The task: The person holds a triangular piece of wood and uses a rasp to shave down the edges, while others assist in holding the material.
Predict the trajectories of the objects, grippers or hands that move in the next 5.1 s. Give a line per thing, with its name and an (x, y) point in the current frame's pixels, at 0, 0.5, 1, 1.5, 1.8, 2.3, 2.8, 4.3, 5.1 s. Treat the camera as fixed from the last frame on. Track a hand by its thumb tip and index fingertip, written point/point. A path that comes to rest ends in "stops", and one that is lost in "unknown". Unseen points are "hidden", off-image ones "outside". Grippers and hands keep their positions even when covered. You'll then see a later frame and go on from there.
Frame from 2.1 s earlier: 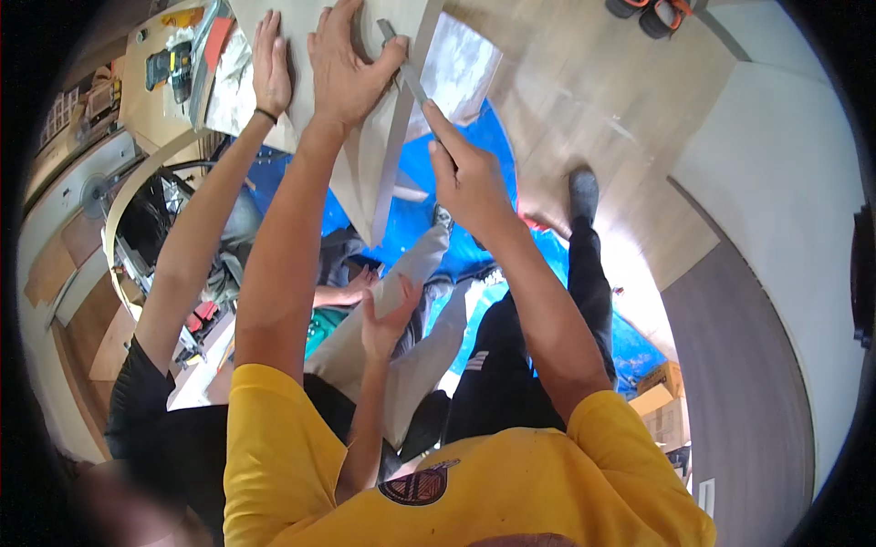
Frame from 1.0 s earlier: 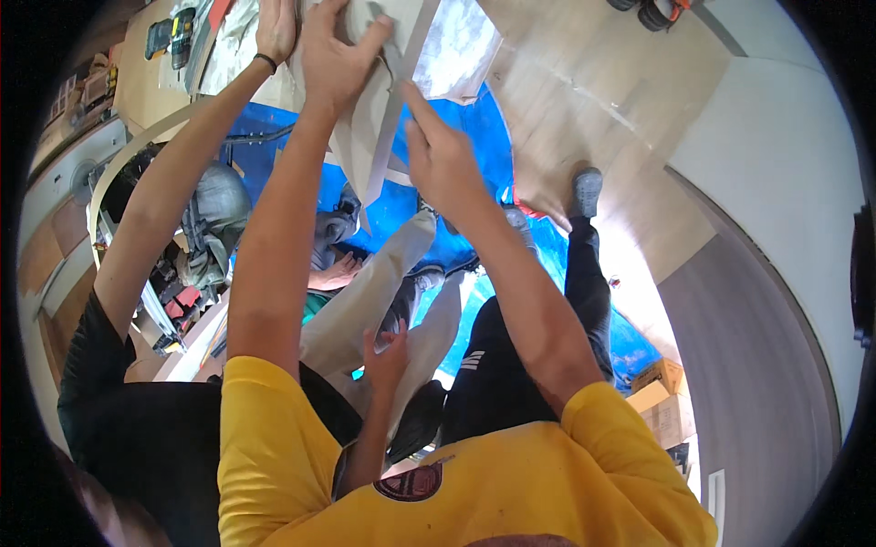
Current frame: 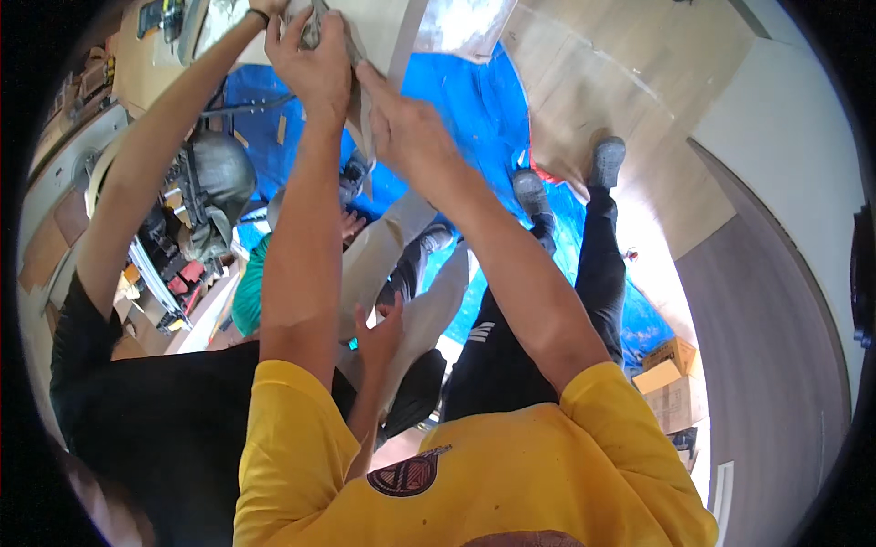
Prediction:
triangular wooden board: (353, 21) (342, 45) (345, 48) (365, 67) (375, 78) (374, 85) (372, 84) (387, 86) (392, 74)
rasp with red and black handle: (370, 75) (398, 126) (404, 144) (378, 144) (396, 163) (389, 164) (375, 172) (435, 93) (452, 141)
left hand: (356, 18)/(314, 10) (368, 55)/(311, 45) (366, 69)/(302, 60) (347, 79)/(334, 66) (362, 104)/(355, 101) (358, 108)/(364, 120) (340, 112)/(354, 118) (349, 71)/(351, 68) (345, 69)/(352, 69)
right hand: (383, 116)/(373, 71) (407, 168)/(403, 119) (405, 183)/(401, 136) (384, 178)/(377, 137) (400, 202)/(395, 160) (396, 208)/(388, 161) (383, 205)/(373, 162) (438, 143)/(453, 140) (444, 160)/(451, 152)

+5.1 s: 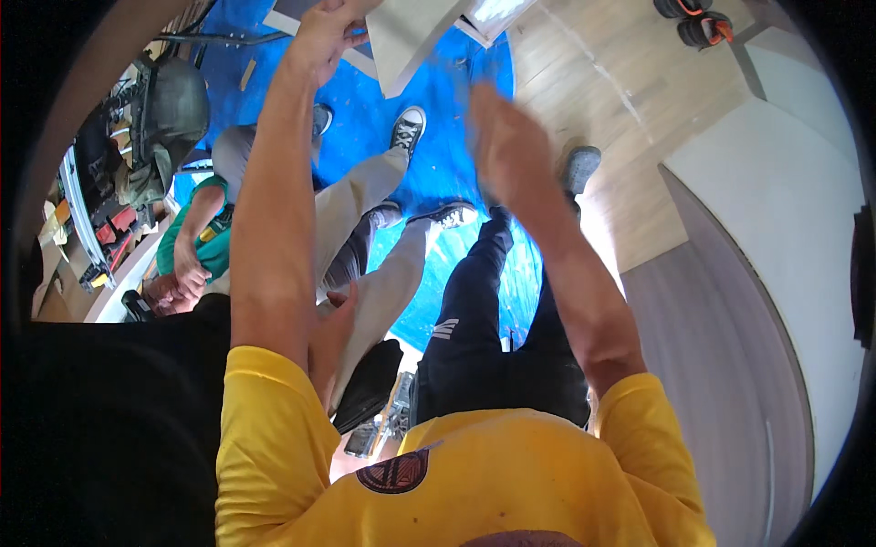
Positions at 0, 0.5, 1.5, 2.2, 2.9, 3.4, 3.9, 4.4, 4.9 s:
triangular wooden board: (408, 22) outside outside outside outside outside outside outside outside
rasp with red and black handle: (476, 98) (480, 115) outside (517, 65) (671, 177) (626, 69) outside outside outside
left hand: outside/(374, 2) outside outside outside unknown
right hand: (462, 117)/(471, 110) (491, 128)/(495, 118) outside/(553, 6) (541, 69)/(549, 71) (674, 184)/(657, 192) (624, 76)/(621, 82) outside outside outside

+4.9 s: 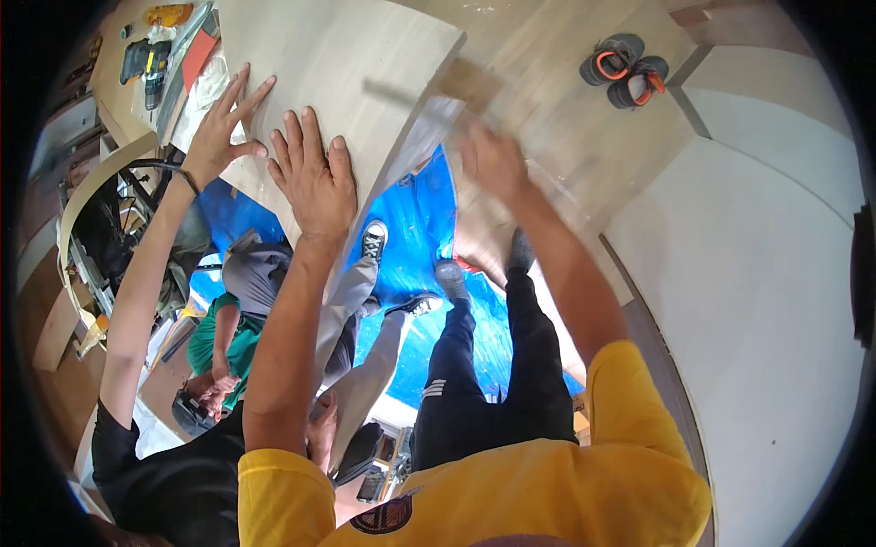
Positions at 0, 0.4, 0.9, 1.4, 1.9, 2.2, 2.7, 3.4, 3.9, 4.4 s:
triangular wooden board: (335, 88) (334, 80) (335, 86) (329, 91) (353, 82) (337, 89) (340, 85) (337, 86) (343, 87) (358, 98)
rasp with red and black handle: (449, 120) (468, 100) (484, 64) (471, 182) (493, 87) (480, 128) (486, 78) (473, 85) (475, 113) outside
right hand: (457, 129)/(474, 131) (461, 111)/(480, 112) (474, 99)/(494, 104) (474, 172)/(492, 173) (470, 119)/(491, 129) (482, 142)/(501, 137) (484, 116)/(501, 115) (433, 102)/(443, 121) (434, 130)/(446, 145) (461, 7)/outside

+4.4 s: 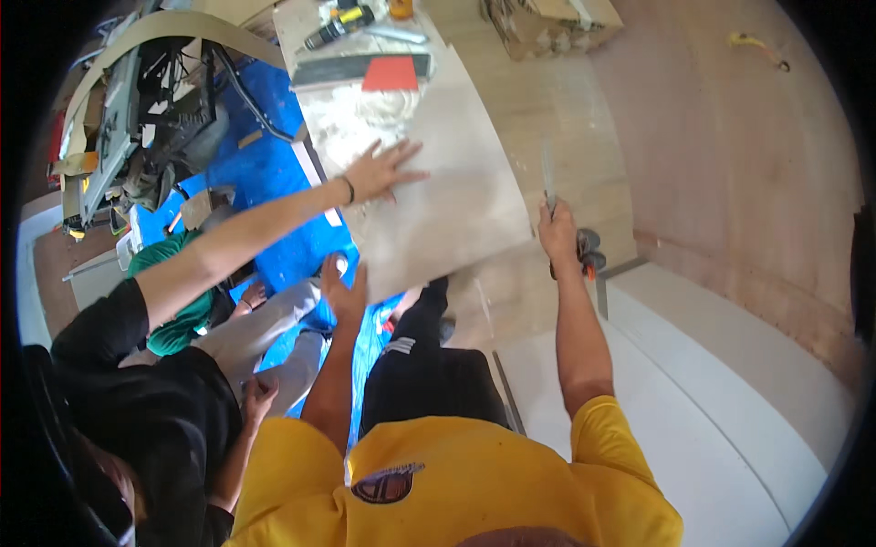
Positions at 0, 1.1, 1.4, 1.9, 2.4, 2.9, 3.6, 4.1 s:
triangular wooden board: (435, 191) (416, 174) (418, 173) (403, 186) (402, 231) (406, 217) (401, 202) (411, 200)
rasp with red and black handle: (552, 205) (474, 163) (524, 217) (536, 266) (545, 235) (543, 236) (544, 246) (526, 269)
left hand: (364, 263)/(345, 249) (389, 170)/(392, 172) (431, 160)/(403, 118) (379, 188)/(354, 135) (359, 278)/(337, 259) (358, 243)/(343, 227) (343, 211)/(323, 194) (435, 213)/(425, 181)
right hand: (535, 201)/(545, 195) (455, 166)/(443, 163) (506, 223)/(501, 218) (523, 270)/(517, 264) (549, 215)/(526, 215) (539, 219)/(529, 216) (539, 228)/(534, 227) (520, 268)/(516, 272)

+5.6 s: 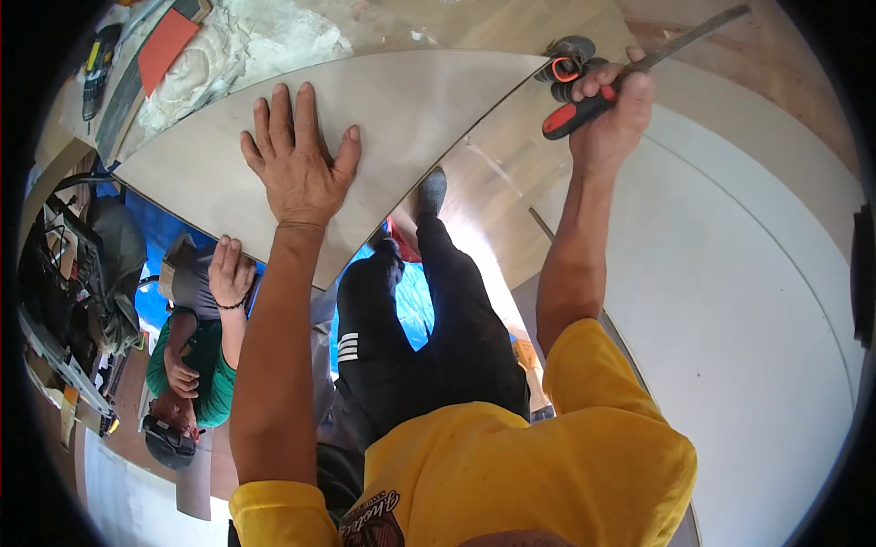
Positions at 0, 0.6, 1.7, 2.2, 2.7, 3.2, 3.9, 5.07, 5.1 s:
triangular wooden board: (328, 150) (332, 142) (324, 147) (314, 156) (303, 164) (291, 170) (300, 186) (290, 169) (291, 168)
rasp with red and black handle: (641, 68) (674, 87) (642, 62) (634, 80) (585, 117) (535, 170) (433, 263) (440, 252) (448, 245)
left hand: (353, 129)/(308, 84) (354, 127)/(307, 81) (367, 134)/(332, 82) (374, 134)/(346, 80) (373, 129)/(342, 75) (378, 128)/(348, 73) (378, 123)/(346, 66) (369, 124)/(347, 71) (369, 124)/(346, 71)
right hand: (650, 77)/(621, 56) (718, 101)/(669, 78) (672, 57)/(620, 62) (639, 75)/(588, 87) (570, 126)/(540, 125) (529, 184)/(492, 167) (419, 280)/(405, 245) (406, 265)/(393, 247) (417, 257)/(402, 239)

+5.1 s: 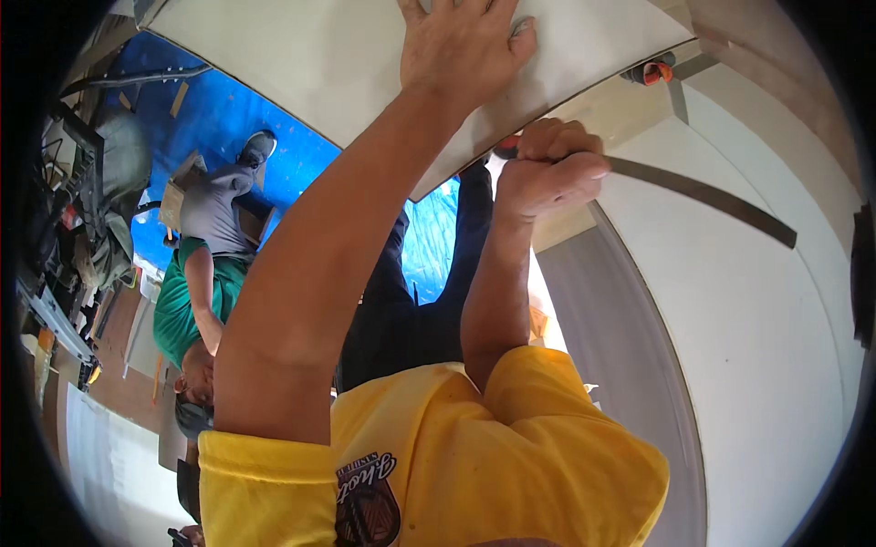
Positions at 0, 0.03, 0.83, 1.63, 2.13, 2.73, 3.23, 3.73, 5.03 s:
triangular wooden board: (404, 48) (405, 47) (397, 42) (412, 36) (445, 49) (416, 35) (500, 66) outside hidden
rasp with red and black handle: (623, 167) (633, 161) (739, 61) (664, 190) (462, 182) (472, 176) (645, 114) (668, 34) (747, 103)
left hand: (522, 25)/outside (522, 25)/outside (508, 32)/outside (503, 44)/outside (448, 6)/outside outside (444, 57)/(387, 70) (457, 6)/outside unknown
right hand: (598, 169)/(543, 155) (613, 162)/(555, 149) (735, 34)/(705, 48) (658, 187)/(625, 194) (432, 171)/(426, 167) (443, 159)/(445, 174) (613, 132)/(616, 125) (648, 9)/(647, 22) (775, 124)/(739, 90)

